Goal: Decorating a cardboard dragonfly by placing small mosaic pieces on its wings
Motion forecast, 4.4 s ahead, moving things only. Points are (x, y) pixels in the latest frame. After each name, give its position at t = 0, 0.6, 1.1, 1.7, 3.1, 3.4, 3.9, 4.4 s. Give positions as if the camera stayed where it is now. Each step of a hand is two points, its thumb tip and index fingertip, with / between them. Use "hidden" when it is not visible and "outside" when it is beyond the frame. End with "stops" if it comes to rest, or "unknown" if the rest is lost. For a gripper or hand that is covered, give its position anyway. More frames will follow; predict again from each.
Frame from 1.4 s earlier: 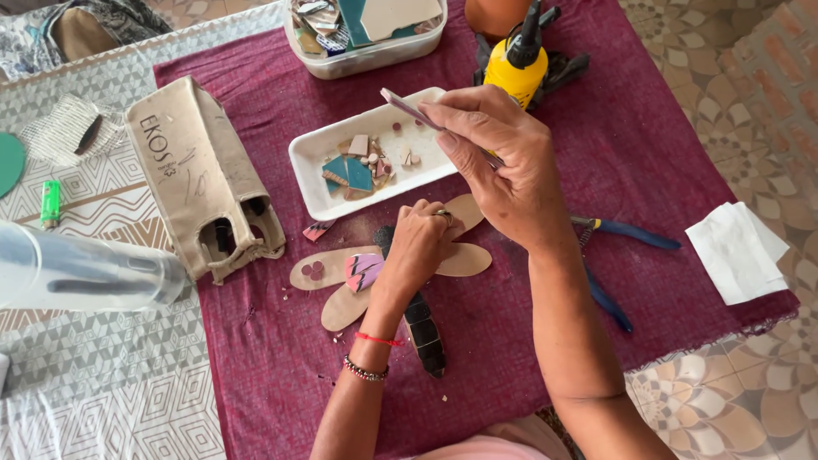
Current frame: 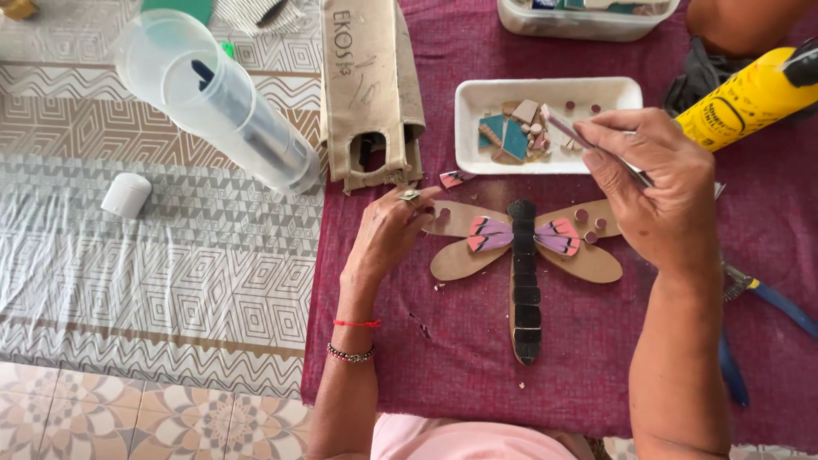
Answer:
flat nail file: (597, 146) (576, 160) (559, 174) (560, 180) (554, 183) (556, 182) (558, 181) (548, 181)
small round maroon mosaic piece: (429, 211) (513, 157) (526, 169) hidden hidden hidden hidden hidden
left hand: (426, 213)/(440, 191) (491, 169)/(481, 158) (499, 181)/(492, 163) (515, 192)/(473, 156) (506, 193)/(464, 155) (504, 194)/(463, 156) (510, 196)/(498, 182) (507, 197)/(484, 176)
right hand: (583, 148)/(579, 125) (552, 160)/(544, 139) (546, 185)/(533, 168) (530, 193)/(508, 185) (528, 196)/(504, 192) (527, 196)/(502, 192) (529, 195)/(504, 191) (522, 198)/(498, 195)

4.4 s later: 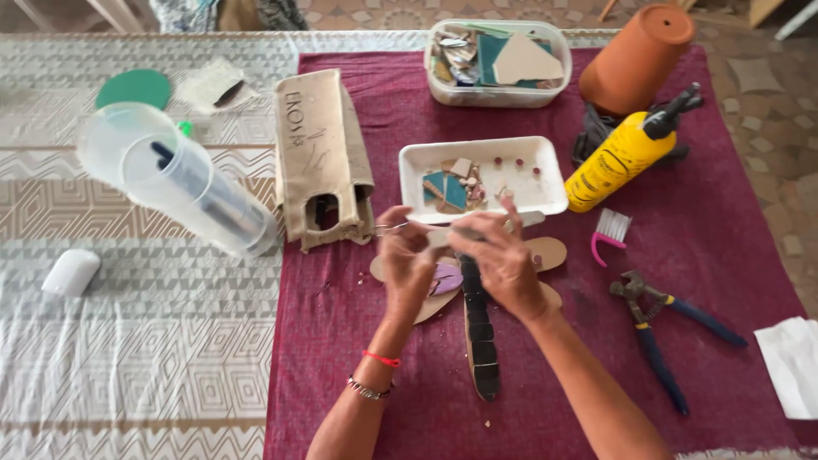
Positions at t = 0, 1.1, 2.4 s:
flat nail file: (486, 227) (514, 217) (491, 224)
left hand: (454, 244)/(432, 227) (459, 235)/(444, 213) (461, 242)/(425, 224)
right hand: (466, 244)/(444, 243) (494, 222)/(478, 215) (474, 241)/(457, 233)

